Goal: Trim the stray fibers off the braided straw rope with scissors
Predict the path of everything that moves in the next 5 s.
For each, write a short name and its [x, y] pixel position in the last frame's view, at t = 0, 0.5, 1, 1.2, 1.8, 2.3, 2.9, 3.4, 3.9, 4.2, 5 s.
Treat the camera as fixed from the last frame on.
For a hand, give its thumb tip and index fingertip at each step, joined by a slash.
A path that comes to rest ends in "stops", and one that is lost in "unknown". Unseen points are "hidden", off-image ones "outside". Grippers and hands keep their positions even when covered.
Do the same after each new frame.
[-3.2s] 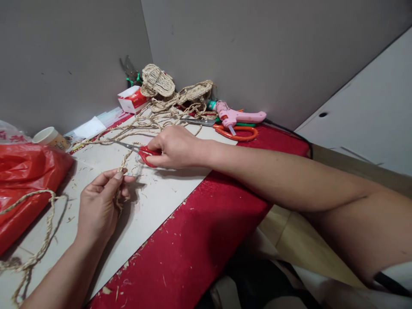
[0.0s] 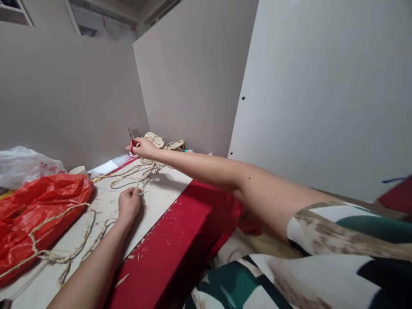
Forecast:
small red-handled scissors: [133, 141] [133, 164] [135, 161] [134, 164] [138, 159] [145, 139] [148, 181] [148, 182] [147, 184] [149, 182] [153, 160]
left hand: [138, 190]/[142, 193] [142, 182]/[145, 186] [140, 184]/[144, 189] [141, 187]/[145, 191] [147, 187]/[146, 193] [144, 184]/[144, 184] [138, 183]/[136, 184] [143, 184]/[137, 184] [143, 185]/[139, 184] [142, 186]/[139, 184] [143, 183]/[143, 182]
right hand: [125, 150]/[130, 150] [130, 173]/[136, 174] [135, 165]/[137, 166] [135, 167]/[137, 168] [140, 164]/[142, 166] [142, 143]/[144, 146] [153, 186]/[157, 183] [154, 186]/[156, 181] [153, 186]/[155, 182] [154, 185]/[155, 181] [149, 166]/[163, 166]

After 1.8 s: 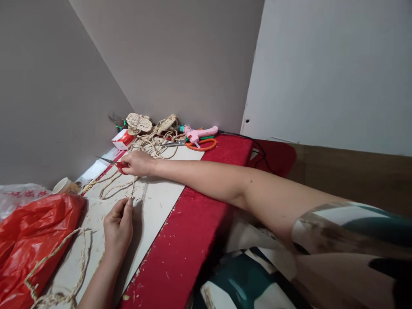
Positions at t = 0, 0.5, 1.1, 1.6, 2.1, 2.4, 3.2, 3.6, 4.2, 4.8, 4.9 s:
small red-handled scissors: [117, 164] [113, 137] [135, 188] [135, 189] [135, 192] [137, 189] [134, 163] [136, 153] [139, 152] [136, 164] [138, 160]
braided straw rope: [132, 195] [128, 195] [120, 197] [122, 197] [124, 198] [124, 198] [123, 195] [130, 194] [145, 196] stops
left hand: [132, 202]/[135, 206] [127, 199]/[129, 196] [121, 198]/[120, 199] [126, 199]/[121, 198] [128, 199]/[123, 197] [128, 200]/[124, 197] [126, 198]/[128, 194] [130, 200]/[133, 198] [146, 207]/[145, 203] [147, 207]/[145, 204] [146, 206]/[147, 207]
right hand: [121, 169]/[125, 170] [110, 145]/[117, 146] [143, 194]/[147, 186] [143, 194]/[146, 184] [143, 194]/[145, 185] [143, 192]/[146, 184] [130, 171]/[148, 167] [126, 153]/[135, 161] [131, 148]/[141, 160] [125, 160]/[134, 172] [129, 156]/[135, 168]

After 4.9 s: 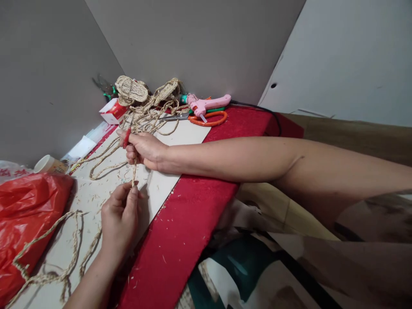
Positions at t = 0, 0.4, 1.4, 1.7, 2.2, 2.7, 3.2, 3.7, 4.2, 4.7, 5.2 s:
small red-handled scissors: [127, 135] [128, 135] [128, 123] [141, 140] [134, 171] [134, 172] [135, 174] [135, 171] [135, 171] [134, 176] [108, 167]
braided straw rope: [134, 180] [132, 180] [126, 178] [110, 178] [112, 179] [114, 179] [115, 181] [114, 179] [117, 179] [115, 180] [117, 186]
left hand: [139, 190]/[140, 190] [133, 186]/[133, 180] [132, 185]/[130, 184] [115, 182]/[115, 176] [115, 182]/[114, 180] [118, 182]/[115, 180] [119, 184]/[117, 182] [118, 183]/[115, 180] [121, 182]/[117, 180] [121, 185]/[115, 182] [124, 184]/[122, 182]
right hand: [115, 130]/[124, 145] [115, 131]/[126, 145] [115, 123]/[126, 138] [140, 153]/[152, 149] [141, 176]/[149, 168] [143, 177]/[148, 167] [145, 173]/[150, 169] [142, 176]/[151, 167] [144, 173]/[147, 165] [143, 174]/[150, 171] [99, 186]/[120, 182]

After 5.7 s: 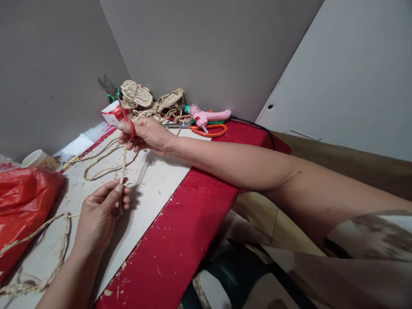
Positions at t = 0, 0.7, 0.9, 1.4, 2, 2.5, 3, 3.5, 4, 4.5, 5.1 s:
small red-handled scissors: [127, 122] [133, 105] [134, 109] [131, 155] [128, 176] [127, 181] [126, 179] [130, 168] [124, 150] [125, 134] [113, 143]
braided straw rope: [123, 178] [123, 175] [123, 178] [104, 178] [107, 180] [106, 181] [107, 182] [103, 181] [112, 180] [115, 180] [107, 175]
left hand: [127, 187]/[124, 183] [125, 186]/[127, 179] [125, 187]/[126, 185] [110, 184]/[108, 184] [110, 183]/[107, 185] [110, 184]/[106, 185] [112, 183]/[107, 184] [109, 183]/[102, 180] [115, 184]/[110, 180] [115, 186]/[111, 179] [102, 184]/[98, 176]
right hand: [111, 121]/[123, 139] [120, 100]/[126, 122] [118, 106]/[126, 126] [130, 165]/[145, 162] [136, 181]/[143, 171] [134, 188]/[146, 181] [135, 184]/[145, 180] [137, 175]/[148, 172] [115, 163]/[133, 159] [110, 137]/[122, 151] [100, 161]/[125, 161]

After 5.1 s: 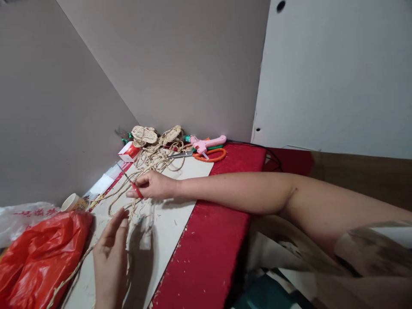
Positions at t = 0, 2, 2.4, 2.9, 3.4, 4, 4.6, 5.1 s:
small red-handled scissors: [133, 185] [128, 177] [142, 158] [142, 165] [159, 145] [140, 207] [141, 209] [142, 211]
braided straw rope: [131, 213] [151, 214] [146, 217] [139, 214] [113, 218] [121, 213] [123, 215] [125, 215]
left hand: [127, 220]/[123, 212] [152, 223]/[155, 222] [149, 223]/[148, 222] [143, 225]/[142, 219] [116, 220]/[116, 217] [126, 218]/[122, 216] [129, 218]/[123, 216] [131, 217]/[125, 216]
right hand: [125, 202]/[143, 197] [118, 184]/[131, 194] [130, 155]/[135, 172] [133, 162]/[136, 177] [155, 137]/[160, 154] [148, 212]/[149, 200] [146, 217]/[154, 207] [148, 216]/[154, 207]

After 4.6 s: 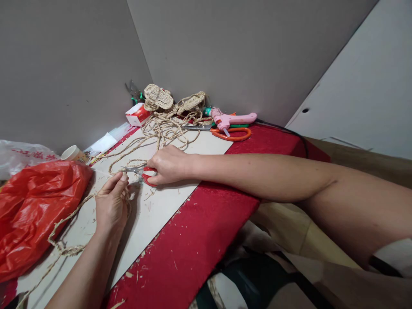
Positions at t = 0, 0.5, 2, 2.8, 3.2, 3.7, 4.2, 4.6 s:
small red-handled scissors: [142, 172] [143, 173] [145, 138] [148, 168] [147, 170] [148, 169] [147, 171] [144, 167]
braided straw rope: [124, 173] [125, 173] [144, 176] [128, 172] [129, 172] [128, 174] [130, 175] [122, 172]
left hand: [130, 177]/[123, 174] [131, 176]/[125, 174] [146, 183]/[144, 183] [131, 177]/[129, 178] [133, 178]/[131, 174] [132, 179]/[130, 175] [134, 180]/[132, 177] [128, 178]/[125, 174]
right hand: [147, 179]/[155, 173] [149, 179]/[156, 173] [132, 143]/[139, 154] [155, 175]/[163, 168] [154, 175]/[164, 169] [155, 174]/[165, 173] [155, 175]/[163, 175] [152, 174]/[164, 169]

